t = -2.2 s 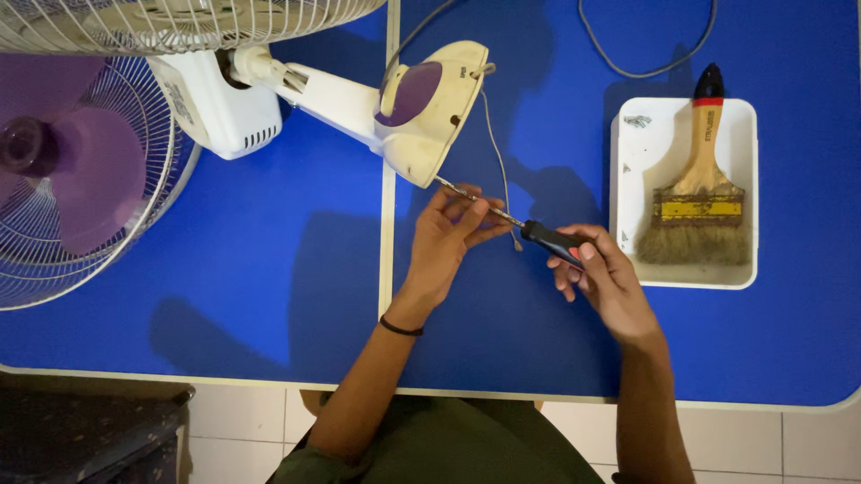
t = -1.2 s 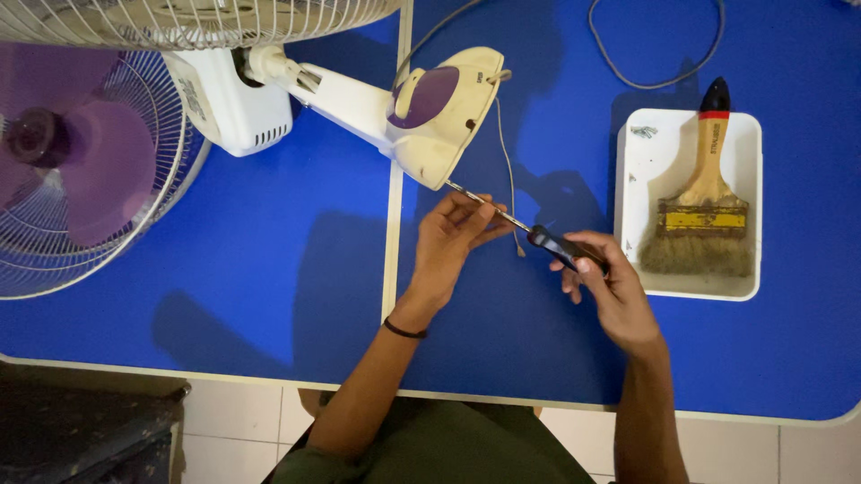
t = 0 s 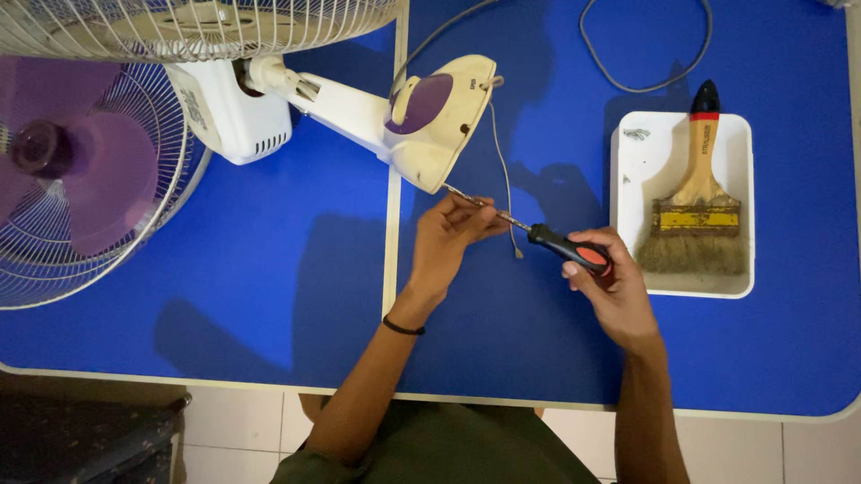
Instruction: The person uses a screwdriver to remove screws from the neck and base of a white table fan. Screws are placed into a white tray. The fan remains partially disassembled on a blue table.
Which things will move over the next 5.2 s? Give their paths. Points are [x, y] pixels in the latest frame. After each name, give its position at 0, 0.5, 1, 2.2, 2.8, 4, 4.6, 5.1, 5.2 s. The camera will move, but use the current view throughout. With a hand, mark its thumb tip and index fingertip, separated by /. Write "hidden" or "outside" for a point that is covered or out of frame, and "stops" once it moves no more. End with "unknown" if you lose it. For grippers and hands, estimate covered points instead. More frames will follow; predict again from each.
left hand: [488, 212]/[492, 204] [489, 214]/[493, 199] [485, 209]/[489, 206] [480, 208]/[484, 199] [478, 207]/[484, 203] [475, 204]/[483, 194] [472, 201]/[479, 180] [437, 192]/[455, 175] [435, 191]/[453, 174]
right hand: [565, 269]/[570, 240] [584, 254]/[567, 240] [578, 257]/[570, 237] [573, 262]/[567, 242] [591, 253]/[562, 244] [574, 263]/[585, 243] [585, 253]/[575, 233] [574, 264]/[582, 244] [575, 266]/[583, 244]

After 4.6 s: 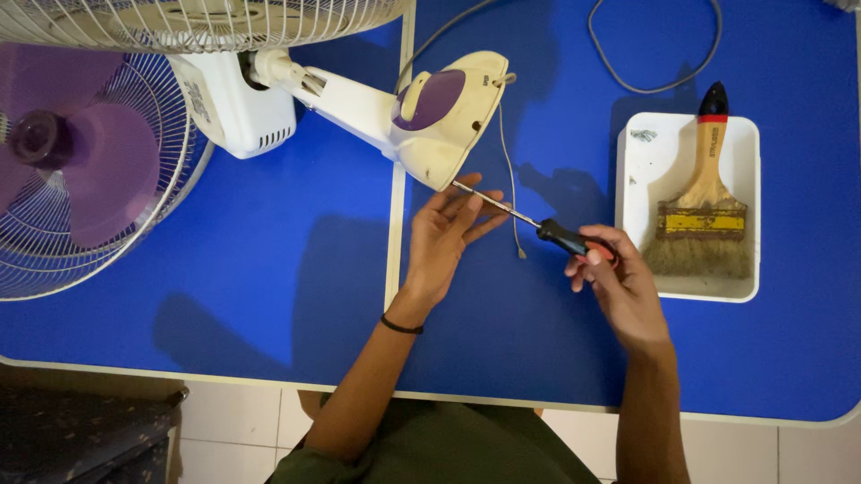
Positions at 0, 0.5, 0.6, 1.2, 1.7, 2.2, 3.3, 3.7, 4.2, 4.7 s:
black and red screwdriver: [542, 229] [543, 230] [543, 230] [548, 234] [593, 236] [691, 257] [737, 253] [668, 236] [576, 197] [560, 184]
small metal screw: hidden hidden hidden [459, 189] [473, 198] [574, 241] [676, 247] hidden hidden hidden
left hand: [475, 200]/[483, 179] [441, 190]/[459, 174] [439, 190]/[457, 173] [444, 195]/[458, 175] [475, 200]/[485, 193] [572, 244]/[575, 236] [665, 243]/[666, 235] [627, 207]/[639, 200] [531, 165]/[547, 163] [513, 156]/[528, 151]
right hand: [588, 253]/[578, 233] [577, 265]/[586, 244] [578, 266]/[586, 244] [582, 266]/[589, 249] [648, 254]/[664, 231] [790, 266]/[775, 253] [823, 283]/[811, 273] [725, 261]/[737, 250] [603, 234]/[614, 210] [580, 217]/[598, 196]

